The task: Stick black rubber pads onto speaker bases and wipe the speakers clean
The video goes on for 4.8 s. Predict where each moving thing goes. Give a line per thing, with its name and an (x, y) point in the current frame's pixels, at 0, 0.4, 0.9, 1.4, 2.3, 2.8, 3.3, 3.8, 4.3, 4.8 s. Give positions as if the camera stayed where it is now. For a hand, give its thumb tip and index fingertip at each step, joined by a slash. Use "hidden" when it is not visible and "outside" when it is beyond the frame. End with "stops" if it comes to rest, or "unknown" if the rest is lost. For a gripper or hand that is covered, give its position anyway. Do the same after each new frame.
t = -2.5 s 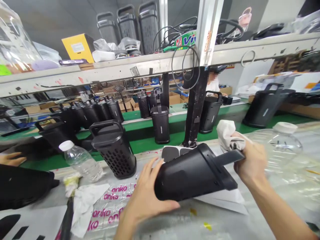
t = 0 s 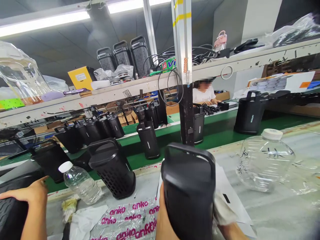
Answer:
black speaker with handle: (189, 193) (183, 205) (186, 190) (190, 191) (185, 193) (185, 192) (200, 164) (163, 156) (154, 140) (149, 144)
black speaker with handle: (198, 124) (198, 124) (198, 124) (198, 124) (198, 124) (198, 124) (198, 124) (198, 124) (198, 124) (165, 133)
white wiping cloth: (223, 208) (220, 224) (213, 186) (230, 173) (204, 176) (209, 204) (233, 203) (179, 178) (155, 130) (161, 112)
left hand: (200, 233)/(165, 175) (165, 238)/(105, 170) (200, 215)/(164, 172) (198, 215)/(175, 169) (192, 217)/(173, 179) (190, 229)/(173, 182) (201, 195)/(168, 158) (144, 171)/(148, 167) (144, 170)/(152, 169) (146, 171)/(154, 172)
right hand: (203, 189)/(194, 187) (200, 191)/(195, 185) (205, 178)/(194, 168) (228, 164)/(208, 161) (202, 167)/(200, 145) (206, 211)/(197, 169) (197, 188)/(192, 155) (163, 146)/(161, 152) (151, 130)/(153, 127) (159, 112)/(163, 112)

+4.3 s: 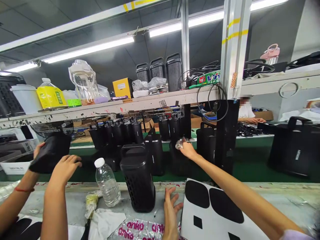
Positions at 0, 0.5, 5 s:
black speaker with handle: (206, 143) (200, 149) (194, 201)
white wiping cloth: (181, 143) (191, 126) (261, 216)
right hand: (177, 143)/(179, 140) (189, 125)/(192, 126) (228, 200)/(213, 179)

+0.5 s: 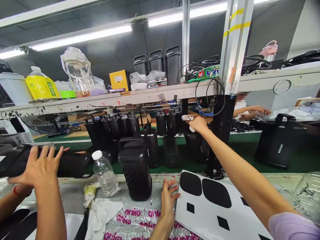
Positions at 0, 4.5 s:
black speaker with handle: (196, 143) (188, 188)
white wiping cloth: (188, 120) (247, 198)
right hand: (186, 119)/(190, 120) (219, 186)/(207, 168)

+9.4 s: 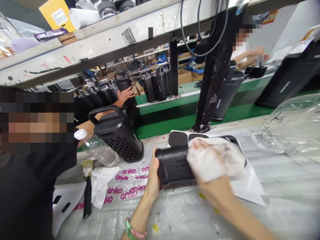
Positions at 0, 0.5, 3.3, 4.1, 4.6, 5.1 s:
black speaker with handle: hidden hidden (195, 164) (159, 162) (178, 143) (176, 140)
white wiping cloth: (215, 160) (179, 186) (265, 167) (257, 154) (306, 161) (306, 161)
black rubber pad: (199, 137) (199, 137) (199, 137) (199, 137) (199, 145) (200, 146)
right hand: (203, 162)/(198, 148) (173, 185)/(165, 161) (234, 142)/(234, 150) (232, 139)/(232, 150) (191, 139)/(187, 138) (198, 140)/(188, 139)

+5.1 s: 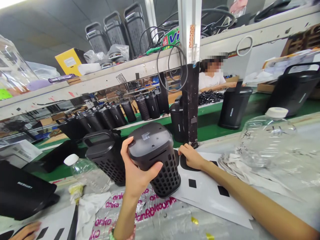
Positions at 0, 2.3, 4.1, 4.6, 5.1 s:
black speaker with handle: (157, 160) (190, 228) hidden hidden (184, 233)
left hand: (161, 159)/(133, 137) outside/(141, 189) unknown
right hand: (188, 157)/(179, 156) (217, 229)/(227, 200) (215, 228)/(229, 202) (212, 233)/(227, 205) outside/(150, 180)

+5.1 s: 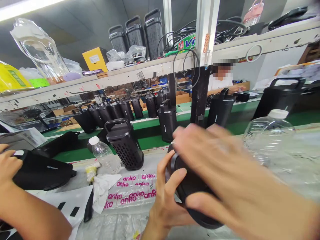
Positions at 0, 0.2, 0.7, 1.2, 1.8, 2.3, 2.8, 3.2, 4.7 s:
black speaker with handle: (193, 187) (186, 170) (179, 157) (188, 168) (180, 155) (182, 154) (190, 155) (191, 156) (201, 149)
white wiping cloth: hidden (255, 172) (255, 172) (255, 172) (255, 172) (255, 172) (255, 172) (239, 160) (240, 162)
black rubber pad: (198, 190) (188, 166) (216, 145) hidden hidden hidden hidden hidden hidden
left hand: (206, 205)/(181, 170) (197, 198)/(163, 155) (128, 172)/(147, 148) (178, 173)/(182, 149) (186, 169)/(161, 151) (184, 168)/(162, 151) (188, 171)/(169, 155) (191, 173)/(169, 152) (208, 160)/(179, 135)
right hand: (192, 187)/(177, 137) (201, 167)/(192, 126) (202, 156)/(191, 141) (196, 169)/(189, 179) (191, 159)/(184, 136) (197, 153)/(197, 137) (207, 148)/(200, 139) (246, 163)/(246, 164) (194, 161)/(214, 140)

